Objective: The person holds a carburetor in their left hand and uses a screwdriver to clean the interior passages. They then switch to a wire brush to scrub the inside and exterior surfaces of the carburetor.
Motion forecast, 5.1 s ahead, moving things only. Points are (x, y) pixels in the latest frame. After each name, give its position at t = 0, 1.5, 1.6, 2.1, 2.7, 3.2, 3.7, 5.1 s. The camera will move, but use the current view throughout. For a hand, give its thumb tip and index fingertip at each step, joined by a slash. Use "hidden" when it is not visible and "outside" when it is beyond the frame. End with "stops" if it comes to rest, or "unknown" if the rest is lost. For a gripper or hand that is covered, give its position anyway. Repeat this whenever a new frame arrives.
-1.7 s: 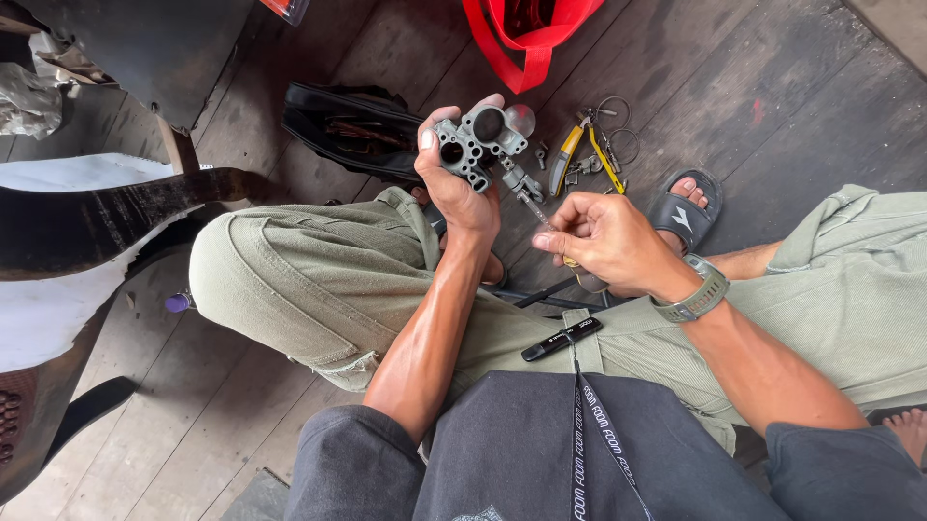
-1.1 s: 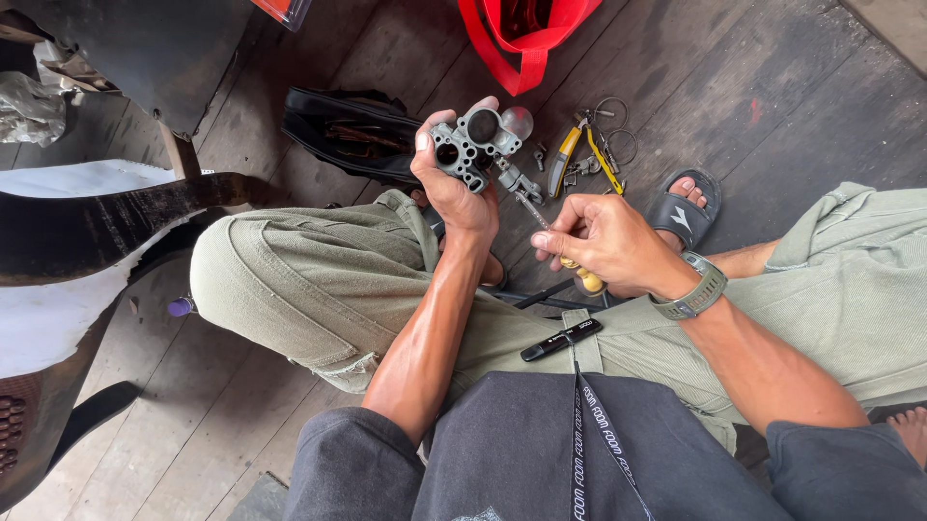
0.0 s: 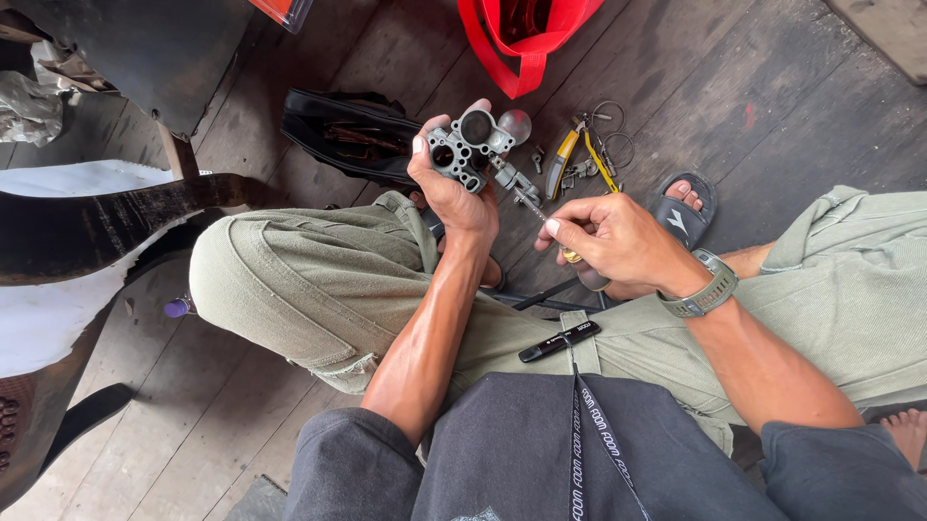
grey metal carburetor body: (474, 148) (513, 154) (512, 154) (513, 158) (524, 167) (527, 168) (545, 190) (558, 193)
screwdriver with yellow and brown handle: (568, 250) (659, 179) (655, 181) (649, 182) (660, 171) (652, 172) (644, 175) (629, 209)
left hand: (416, 139)/(443, 117) (468, 146)/(513, 141) (466, 147)/(509, 144) (470, 147)/(502, 147) (480, 153)/(520, 158) (482, 155)/(522, 158) (507, 170)/(553, 176) (518, 163)/(565, 189)
right hand: (552, 228)/(545, 243) (651, 185)/(664, 174) (648, 185)/(657, 175) (648, 188)/(652, 174) (656, 172)/(700, 134) (642, 175)/(705, 136) (639, 193)/(695, 132) (587, 197)/(602, 190)

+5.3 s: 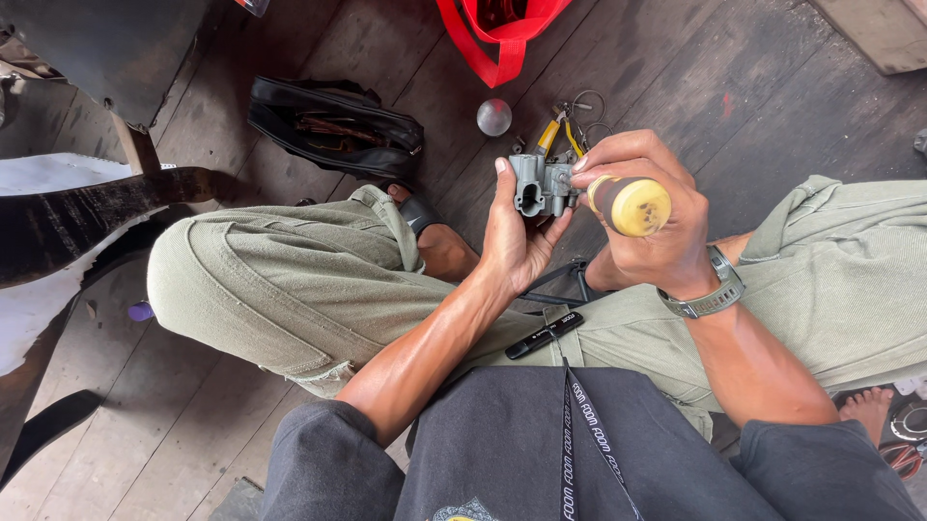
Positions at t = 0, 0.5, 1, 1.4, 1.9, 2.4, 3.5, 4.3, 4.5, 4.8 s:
screwdriver with yellow and brown handle: (611, 198) (610, 211) (629, 201) (629, 190) (647, 198) (667, 185) (626, 197) (624, 197) (621, 189) (647, 176)
right hand: (577, 187)/(581, 178) (560, 204)/(583, 172) (565, 190)/(595, 187) (573, 183)/(577, 185) (571, 190)/(599, 158) (599, 174)/(623, 170) (563, 193)/(594, 183) (560, 196)/(596, 182) (564, 185)/(575, 182) (594, 177)/(578, 176)

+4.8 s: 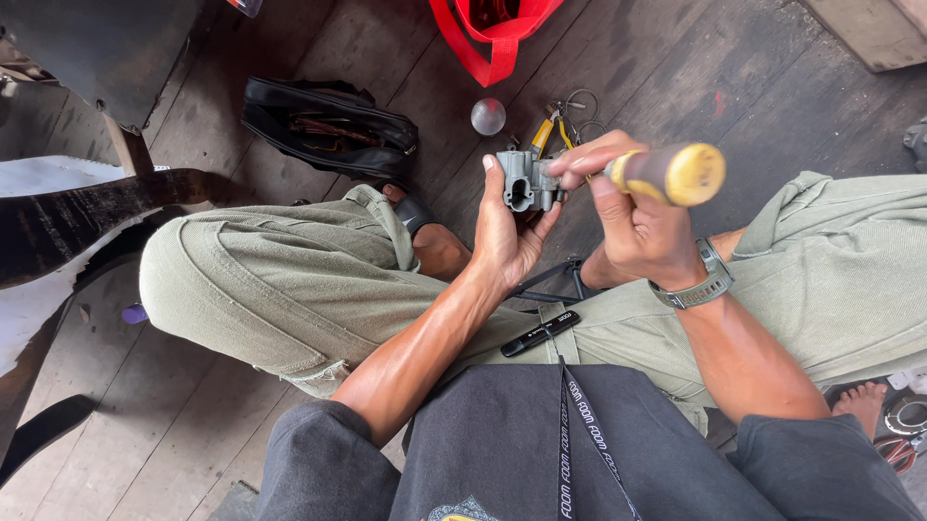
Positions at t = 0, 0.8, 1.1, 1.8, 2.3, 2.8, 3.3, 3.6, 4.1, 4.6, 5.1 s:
grey metal carburetor body: (526, 179) (515, 186) (511, 172) (510, 171) (511, 169) (503, 164) (492, 153) (480, 147) (474, 137) (476, 136) (492, 178)
screwdriver with yellow and brown handle: (637, 171) (546, 170) (548, 148) (548, 143) (547, 148) (547, 147) (551, 146) (614, 109) (627, 97) (580, 133) (619, 122)
small metal adjusting screw: hidden hidden hidden (549, 165) (551, 164) (546, 166) (548, 160) (572, 148) (585, 109) hidden hidden
left hand: (484, 152)/(538, 177) (477, 150)/(518, 174) (467, 143)/(499, 164) (464, 145)/(496, 168) (464, 143)/(495, 165) (460, 137)/(487, 159) (453, 130)/(476, 153) (427, 127)/(463, 145) (421, 125)/(470, 117) (414, 112)/(488, 121) (415, 145)/(486, 132)
right hand: (585, 172)/(569, 172) (559, 173)/(558, 172) (552, 172)/(564, 165) (546, 175)/(564, 165) (551, 172)/(560, 163) (555, 175)/(558, 159) (560, 167)/(573, 160) (590, 151)/(603, 139) (597, 104)/(606, 101) (575, 140)/(579, 138) (607, 120)/(606, 122)

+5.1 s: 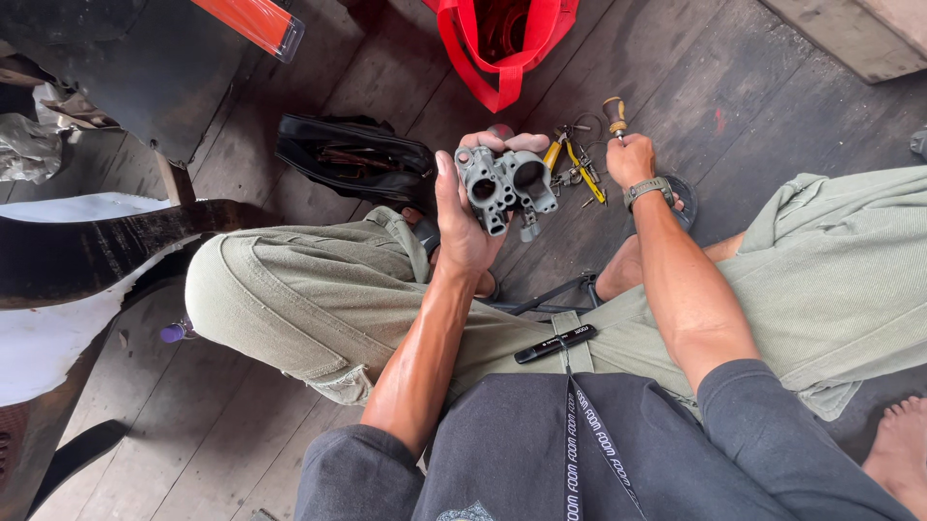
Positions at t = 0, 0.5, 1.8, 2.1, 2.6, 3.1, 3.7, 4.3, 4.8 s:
grey metal carburetor body: (505, 185) (512, 193) (479, 153) (494, 118) outside outside outside (631, 60) (642, 63)
screwdriver with yellow and brown handle: (617, 124) (631, 118) (744, 44) stops
yellow-handled wire brush: (584, 171) (584, 171) (574, 141) (648, 34) hidden hidden hidden hidden outside
left hand: (435, 157)/(499, 145) (519, 237)/(498, 144) (416, 138)/(471, 122) (449, 89)/(477, 79) outside outside outside outside outside
right hand: (615, 142)/(614, 143) (628, 131)/(634, 130) (571, 143)/(577, 141) (627, 54)/(631, 56) outside outside outside outside outside

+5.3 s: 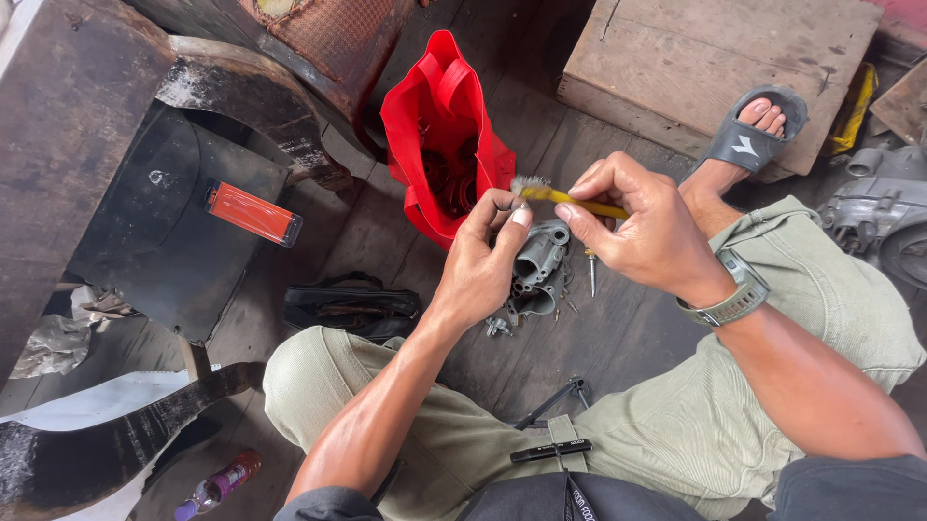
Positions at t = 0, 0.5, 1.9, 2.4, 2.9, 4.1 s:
grey metal carburetor body: (536, 268) (537, 297) (497, 265) (506, 264) (511, 252) (499, 263)
yellow-handled wire brush: (565, 200) (574, 219) (559, 168) (538, 257) (541, 247) (549, 250)
left hand: (524, 215)/(529, 218) (539, 243)/(550, 254) (461, 228)/(504, 223) (463, 220)/(507, 212) (474, 216)/(514, 207) (465, 230)/(500, 212)
right hand: (568, 207)/(579, 199) (547, 250)/(543, 239) (572, 179)/(579, 172) (543, 257)/(549, 251) (536, 250)/(547, 257) (547, 251)/(556, 255)

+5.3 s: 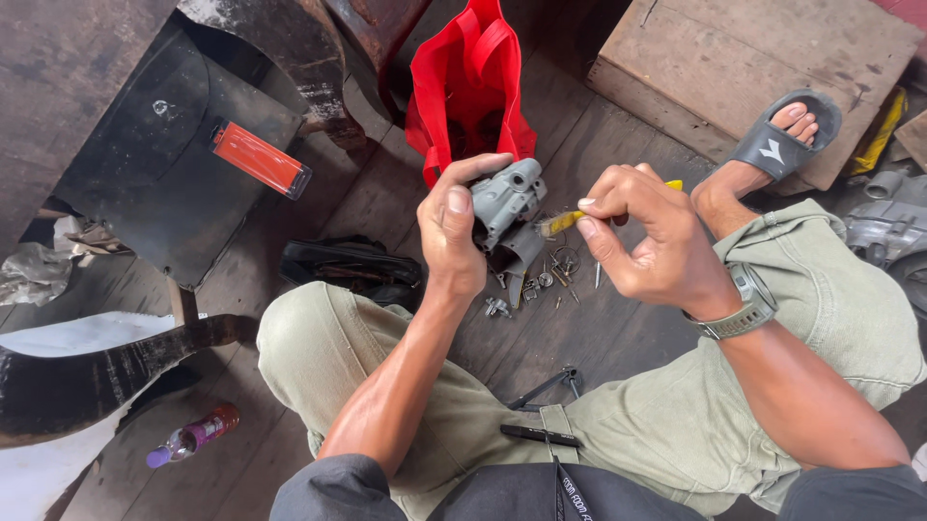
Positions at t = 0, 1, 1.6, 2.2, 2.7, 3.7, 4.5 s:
grey metal carburetor body: (508, 214) (508, 226) (502, 220) (509, 234) (513, 238) (512, 232) (515, 225)
yellow-handled wire brush: (579, 217) (560, 253) (578, 221) (579, 217) (584, 223) (596, 204) (587, 223)
left hand: (455, 199)/(507, 162) (461, 191)/(515, 165) (443, 184)/(507, 164) (460, 199)/(515, 175) (458, 202)/(518, 176) (467, 205)/(526, 182) (480, 197)/(515, 168)
right hand: (585, 212)/(595, 223) (558, 257)/(566, 267) (581, 222)/(582, 226) (582, 216)/(587, 225) (587, 219)/(590, 226) (589, 205)/(599, 216) (586, 221)/(596, 233)

